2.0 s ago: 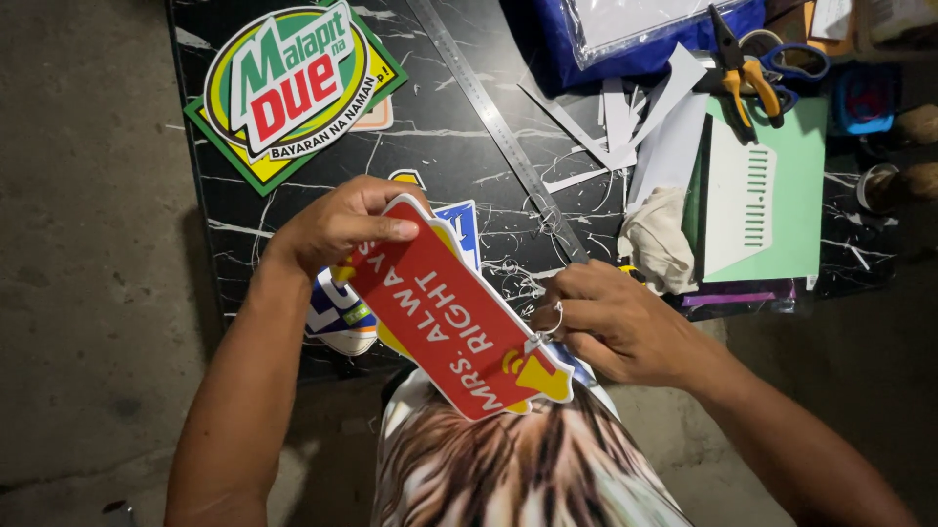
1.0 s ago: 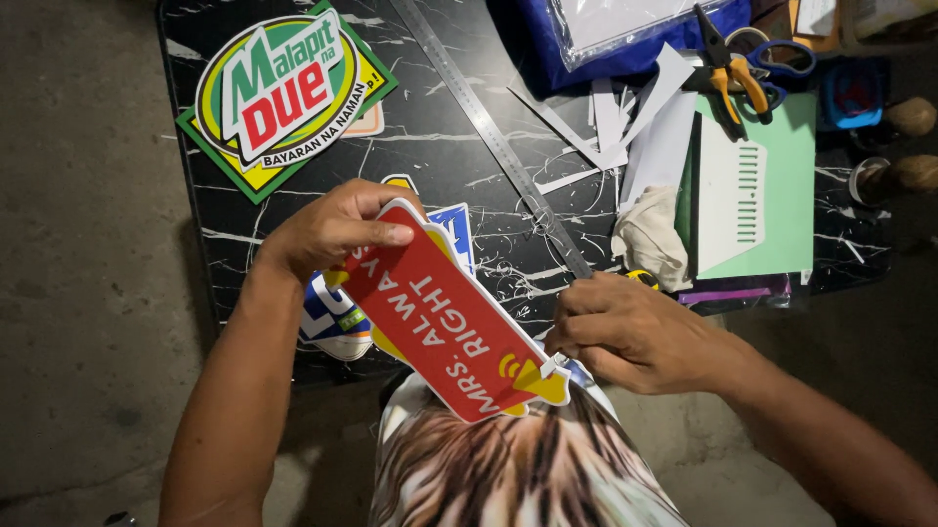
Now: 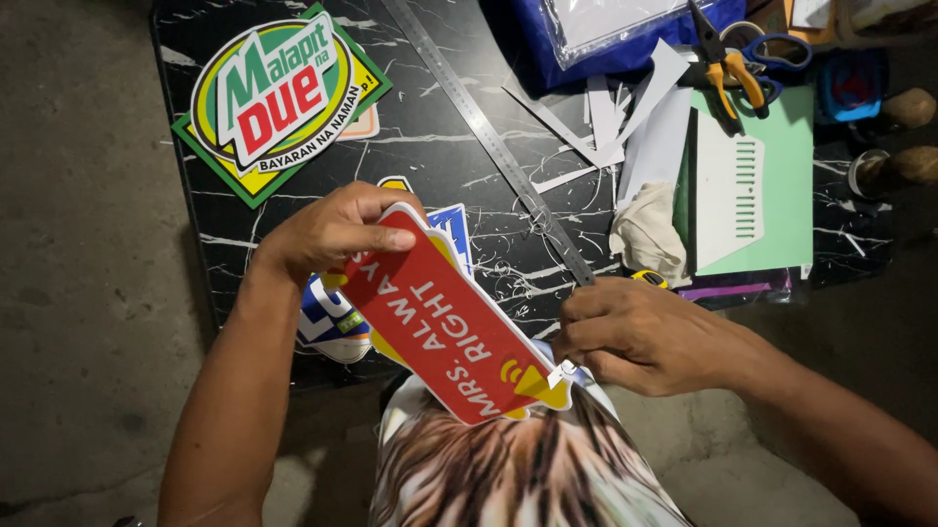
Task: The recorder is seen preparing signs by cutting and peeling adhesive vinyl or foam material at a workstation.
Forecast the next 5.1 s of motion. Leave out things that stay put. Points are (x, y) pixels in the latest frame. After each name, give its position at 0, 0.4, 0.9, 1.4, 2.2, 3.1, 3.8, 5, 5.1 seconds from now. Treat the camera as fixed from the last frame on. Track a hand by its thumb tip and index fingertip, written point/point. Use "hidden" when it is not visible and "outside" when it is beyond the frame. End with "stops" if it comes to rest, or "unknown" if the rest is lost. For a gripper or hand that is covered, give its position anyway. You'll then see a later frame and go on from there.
red "Mrs. Always Right" sign: (438, 318) (440, 319) (440, 319) (416, 309) (442, 337) (447, 329) (457, 370) (488, 385) (487, 384)
yellow and black utility knife: (602, 325) (604, 327) (605, 328) (609, 265) (654, 291) (666, 288) (620, 323) (597, 277) (594, 277)
left hand: (407, 242)/(420, 247) (408, 243)/(421, 250) (409, 243)/(419, 252) (362, 228)/(377, 232) (342, 378)/(341, 355) (337, 361)/(339, 333) (490, 303)/(473, 277) (525, 320)/(507, 324) (525, 319)/(504, 323)
right hand: (591, 358)/(558, 354) (592, 359)/(565, 354) (593, 362)/(573, 360) (585, 262)/(564, 254) (603, 287)/(601, 274) (618, 279)/(616, 261) (571, 315)/(567, 294) (573, 304)/(552, 300) (574, 304)/(547, 296)

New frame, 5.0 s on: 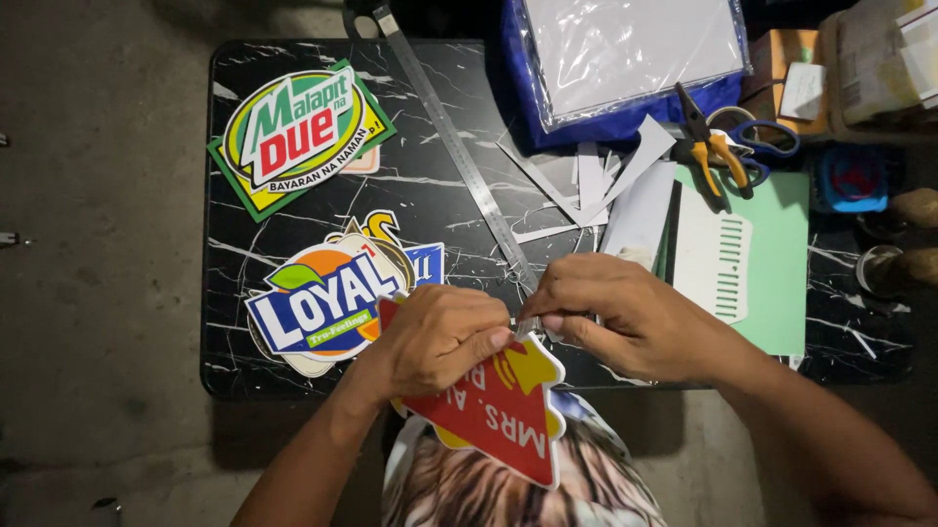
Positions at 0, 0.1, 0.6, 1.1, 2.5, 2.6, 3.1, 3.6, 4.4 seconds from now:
yellow and black utility knife: (575, 305) (573, 305) (575, 297) (577, 294) (577, 302) (575, 302) (579, 308) (582, 316) (593, 324)
left hand: (508, 335)/(497, 341) (509, 335)/(495, 340) (512, 331)/(481, 338) (512, 330)/(486, 337) (510, 331)/(474, 336) (511, 332)/(476, 337) (513, 335)/(489, 343) stops
right hand: (549, 325)/(533, 321) (551, 326)/(530, 317) (549, 323)/(525, 317) (555, 325)/(529, 316) (548, 330)/(525, 319) (551, 331)/(528, 322) (555, 334)/(529, 328) (561, 344)/(541, 338) (572, 351)/(552, 349)

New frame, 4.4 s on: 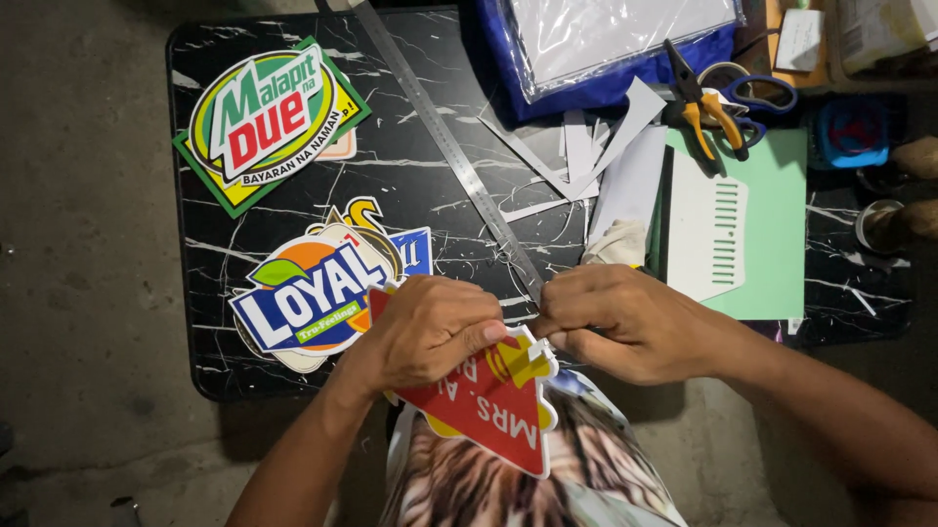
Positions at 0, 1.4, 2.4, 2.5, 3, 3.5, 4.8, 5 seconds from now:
yellow and black utility knife: (585, 309) (562, 309) (571, 319) (573, 307) (566, 306) (566, 306) (554, 315) (553, 316)
left hand: (505, 330)/(483, 334) (482, 325)/(455, 329) (468, 319)/(444, 332) (470, 316)/(446, 329) (469, 320)/(438, 332) (470, 321)/(446, 333) (465, 310)/(444, 324) (467, 311)/(450, 323)
right hand: (564, 339)/(543, 337) (529, 337)/(536, 333) (545, 346)/(544, 351) (548, 321)/(545, 336) (535, 335)/(525, 332) (540, 336)/(522, 329) (528, 330)/(518, 328) (529, 332)/(515, 326)

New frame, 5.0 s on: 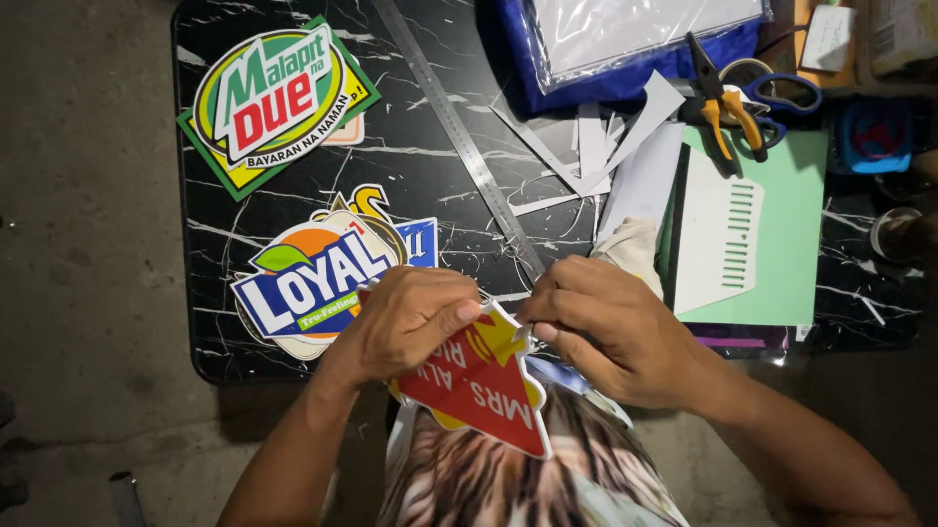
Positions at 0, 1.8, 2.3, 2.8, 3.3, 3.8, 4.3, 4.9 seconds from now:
red "Mrs. Always Right" sign: (459, 369) hidden hidden (514, 245) (440, 342) (425, 400) (437, 405) (431, 413)
yellow and black utility knife: (569, 313) hidden hidden (595, 236) (644, 275) (581, 291) (574, 322) (565, 322)
right hand: (544, 329)/(529, 322) (572, 124)/(548, 119) unknown

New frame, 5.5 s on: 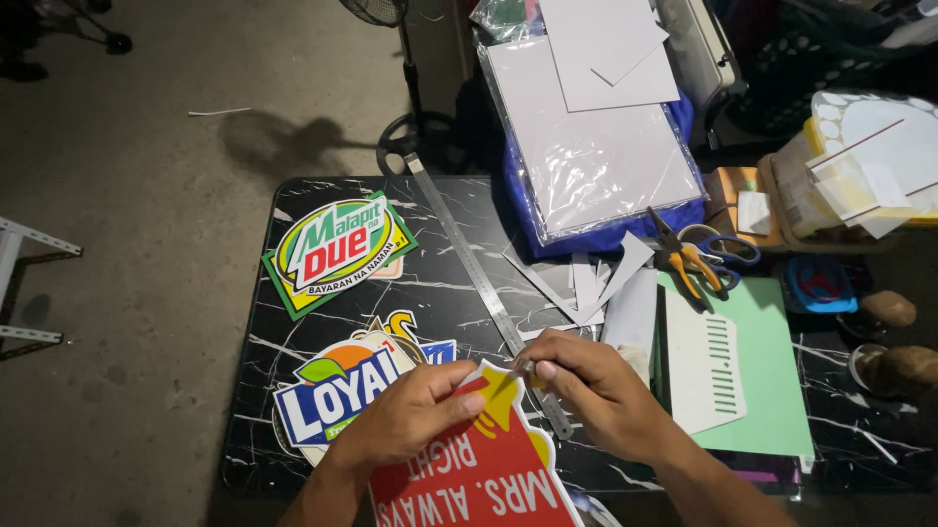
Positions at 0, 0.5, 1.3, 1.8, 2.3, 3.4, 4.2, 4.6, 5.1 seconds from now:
yellow and black utility knife: (563, 382) (556, 389) (553, 393) (553, 397) (554, 403) (555, 397) (557, 399) (560, 401) (552, 397)
right hand: (542, 367)/(520, 370) (533, 374)/(515, 385) (529, 381)/(512, 385) (531, 388)/(512, 390) (528, 397)/(507, 396) (532, 386)/(517, 386) (535, 391)/(522, 387) (542, 390)/(524, 388) (529, 390)/(513, 378)

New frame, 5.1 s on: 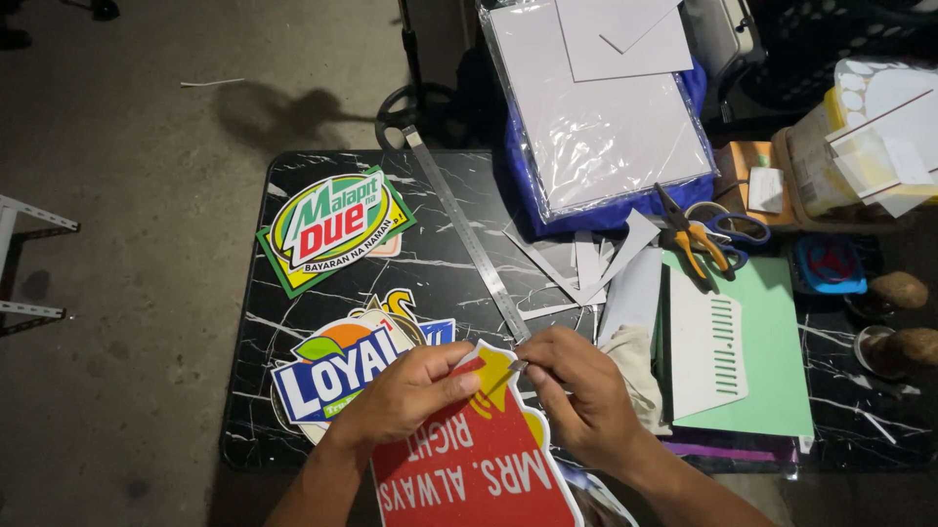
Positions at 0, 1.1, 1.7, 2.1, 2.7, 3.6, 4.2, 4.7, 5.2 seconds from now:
red "Mrs. Always Right" sign: (462, 441) (460, 443) (461, 447) (455, 437) (482, 355) (462, 343) (462, 348) (466, 351) (466, 354)
yellow and black utility knife: (557, 381) (547, 396) (548, 400) (578, 363) (581, 423) (546, 423) (545, 439) stops
left hand: (476, 376)/(491, 389) (473, 376)/(493, 388) (476, 379)/(490, 393) (457, 366)/(474, 374) (450, 363)/(447, 344) (471, 423)/(469, 388) (473, 425)/(471, 394) (467, 427)/(468, 396) (464, 421)/(468, 389)
right hand: (533, 373)/(518, 360) (527, 378)/(517, 361) (534, 397)/(512, 367) (569, 350)/(556, 330) (578, 405)/(572, 380) (529, 434)/(532, 399) (530, 442)/(528, 415) (526, 450)/(525, 423) (527, 449)/(524, 427)

